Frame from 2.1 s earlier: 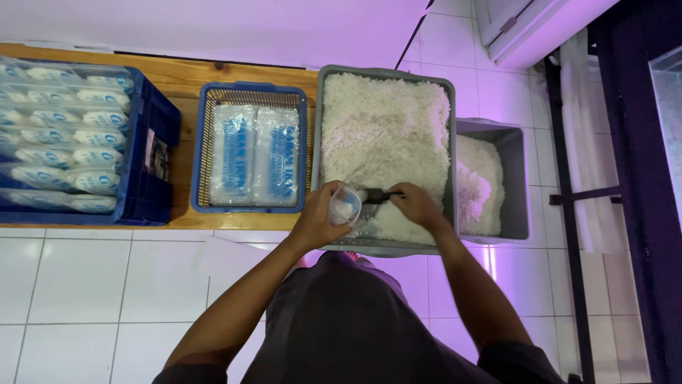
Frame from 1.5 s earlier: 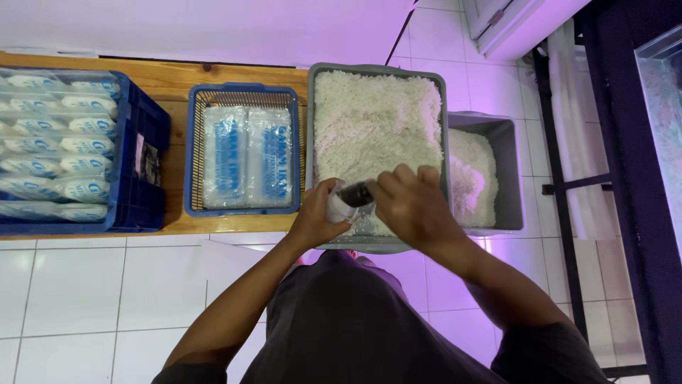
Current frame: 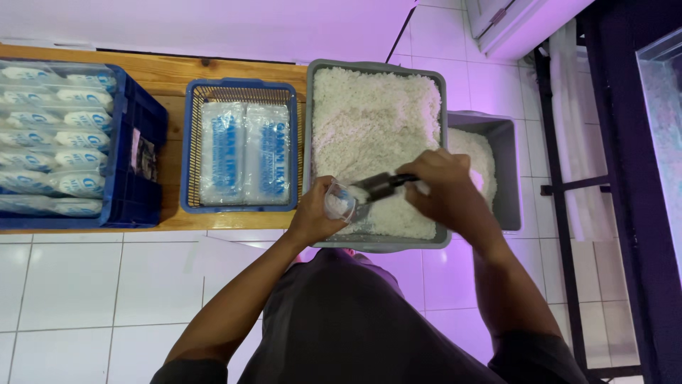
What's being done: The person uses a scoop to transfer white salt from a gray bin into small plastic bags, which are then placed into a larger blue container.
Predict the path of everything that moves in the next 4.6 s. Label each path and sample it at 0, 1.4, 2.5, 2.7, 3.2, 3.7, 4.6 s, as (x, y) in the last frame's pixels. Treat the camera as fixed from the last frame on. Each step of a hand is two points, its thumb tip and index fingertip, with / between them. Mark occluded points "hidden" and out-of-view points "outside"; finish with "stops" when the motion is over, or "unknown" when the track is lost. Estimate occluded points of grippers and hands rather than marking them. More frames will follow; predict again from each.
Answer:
black scoop: (384, 185) hidden (436, 227) stops
clear plastic bag with blue print: (340, 203) (368, 201) (368, 195) (366, 193) (357, 196) (354, 186) (360, 191)
left hand: (352, 216)/(336, 186) (387, 222)/(392, 179) (372, 219)/(359, 187) (370, 221)/(355, 188) (365, 215)/(355, 195) (365, 201)/(353, 185) (372, 215)/(367, 197)
right hand: (410, 189)/(402, 178) (369, 243)/(359, 196) (381, 190)/(387, 178) (388, 187)/(397, 180) (378, 215)/(373, 165) (355, 233)/(354, 221) (362, 230)/(355, 216)

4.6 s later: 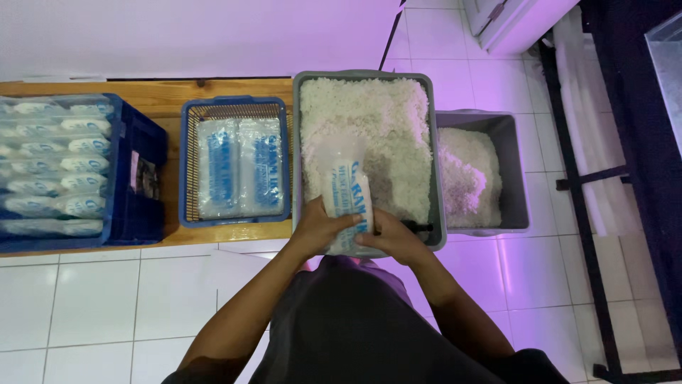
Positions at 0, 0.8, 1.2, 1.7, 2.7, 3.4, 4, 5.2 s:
clear plastic bag with blue print: (346, 196) (355, 208) (346, 198) (350, 204) (355, 214) (358, 213) (353, 206) (214, 224)
left hand: (359, 219)/(354, 201) (365, 229)/(360, 216) (357, 197)/(352, 188) (363, 216)/(359, 202) (361, 223)/(362, 202) (366, 221)/(368, 198) (367, 213)/(364, 193) (240, 232)/(237, 209)
right hand: (348, 235)/(343, 221) (355, 241)/(352, 230) (346, 260)/(348, 225) (349, 235)/(349, 222) (377, 208)/(376, 202) (382, 193)/(380, 201) (367, 187)/(370, 189) (221, 209)/(220, 215)

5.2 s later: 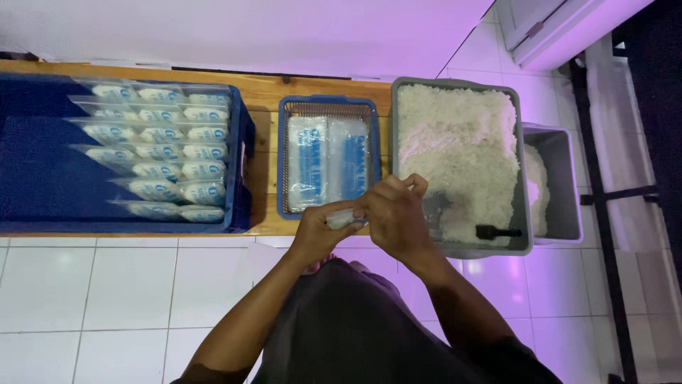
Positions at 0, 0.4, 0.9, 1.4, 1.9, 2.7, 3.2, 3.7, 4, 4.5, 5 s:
clear plastic bag with blue print: (344, 219) (332, 221) (278, 212) (226, 207) (187, 192) (66, 162) (139, 179) (148, 179) (152, 179) (130, 168) (109, 175)
left hand: (362, 228)/(361, 206) (353, 226)/(350, 211) (294, 217)/(290, 213) (226, 217)/(226, 193) (180, 201)/(177, 173) outside (98, 164)/(96, 162) (108, 164)/(106, 162) (111, 168)/(109, 164) (83, 167)/(78, 142) (163, 177)/(164, 138)
right hand: (359, 205)/(357, 211) (340, 207)/(341, 213) (271, 201)/(271, 206) (227, 192)/(219, 191) (160, 167)/(172, 173) (25, 142)/(44, 145) (130, 158)/(130, 157) (146, 164)/(145, 164) (152, 164)/(150, 163) (136, 170)/(125, 154) (189, 175)/(189, 173)

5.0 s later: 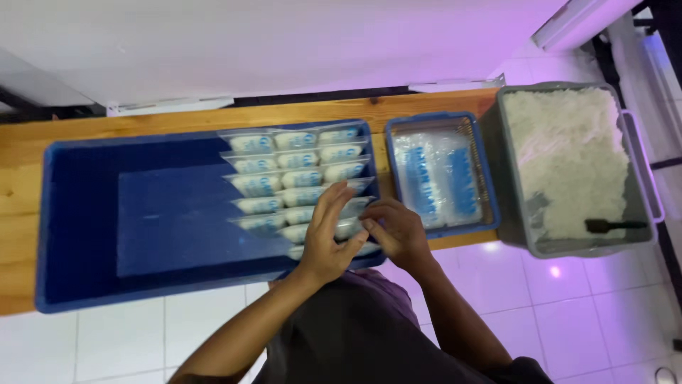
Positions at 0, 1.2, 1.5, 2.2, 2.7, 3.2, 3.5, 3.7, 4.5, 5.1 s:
black scoop: (612, 225) (612, 225) (612, 225) (612, 225) (612, 225) (612, 225) (604, 230) (582, 229) (555, 210) (537, 214)
clear plastic bag with blue print: hidden (449, 174) (453, 177) (562, 212) (607, 225) (611, 232) (616, 215) (616, 213) (589, 227) (587, 223)
left hand: (365, 229)/(351, 188) (439, 244)/(437, 234) (445, 227)/(436, 217) (598, 235)/(559, 163) (615, 237)/(609, 189) (589, 251)/(611, 195) (631, 228)/(619, 181) (640, 220)/(613, 182) (610, 231)/(582, 200) (613, 230)/(584, 200)
right hand: (363, 220)/(360, 216) (443, 202)/(450, 194) (465, 194)/(463, 190) (577, 255)/(569, 240) (625, 224)/(632, 213) (615, 237)/(621, 208) (606, 223)/(602, 210) (596, 229)/(594, 230) (572, 209)/(566, 205) (553, 209)/(543, 207)

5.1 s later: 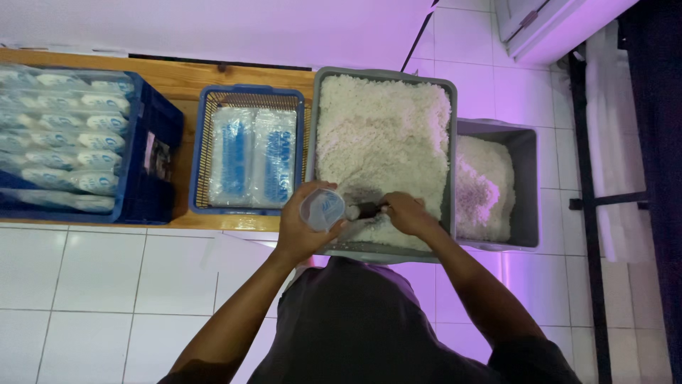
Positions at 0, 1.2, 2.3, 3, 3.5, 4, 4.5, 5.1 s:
black scoop: (370, 210) (406, 173) (376, 186) (374, 223) (395, 190) (378, 196) (375, 196) (400, 185)
clear plastic bag with blue print: (322, 210) (332, 204) (349, 201) (330, 204) (344, 206) (352, 203) (333, 200) (345, 204)
left hand: (348, 223)/(326, 186) (353, 218)/(331, 181) (359, 214)/(347, 174) (352, 214)/(330, 180) (360, 218)/(344, 183) (367, 213)/(352, 176) (352, 213)/(333, 176) (359, 219)/(345, 181)
right hand: (383, 206)/(382, 204) (428, 176)/(423, 168) (400, 187)/(392, 177) (385, 219)/(386, 215) (418, 193)/(414, 179) (402, 196)/(391, 188) (387, 197)/(386, 189) (424, 188)/(418, 174)

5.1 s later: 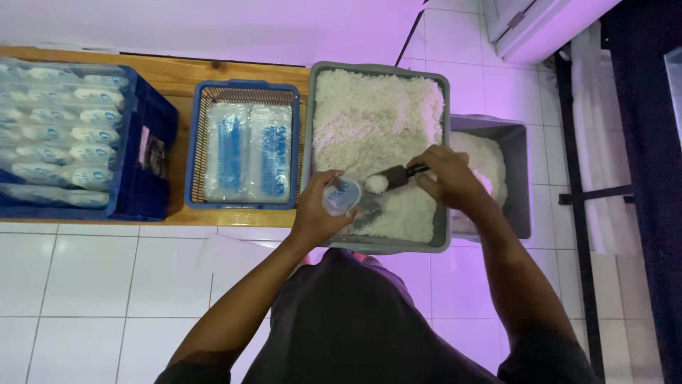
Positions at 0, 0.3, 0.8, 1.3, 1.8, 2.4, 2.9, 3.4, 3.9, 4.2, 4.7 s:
black scoop: (394, 177) (391, 171) (401, 160) (334, 218) (338, 215) (344, 212) (361, 202) (389, 186) (366, 189) (394, 185) (378, 211)
clear plastic bag with blue print: (341, 196) (356, 194) (334, 189) (321, 183) (318, 186) (317, 191) (326, 201) (337, 203) (337, 204) (336, 208) (340, 209)
left hand: (355, 211)/(341, 173) (365, 207)/(353, 171) (351, 199)/(333, 163) (345, 191)/(321, 157) (343, 196)/(317, 158) (340, 202)/(318, 164) (344, 211)/(327, 180) (348, 218)/(336, 185) (351, 218)/(336, 183) (351, 225)/(336, 186) (356, 226)/(341, 190)
right hand: (418, 180)/(412, 167) (418, 175)/(413, 160) (423, 169)/(427, 156) (346, 212)/(344, 212) (340, 199)/(344, 199) (357, 205)/(359, 205) (376, 197)/(373, 194) (411, 188)/(406, 178) (384, 187)/(377, 185) (405, 186)/(405, 177) (395, 209)/(388, 201)

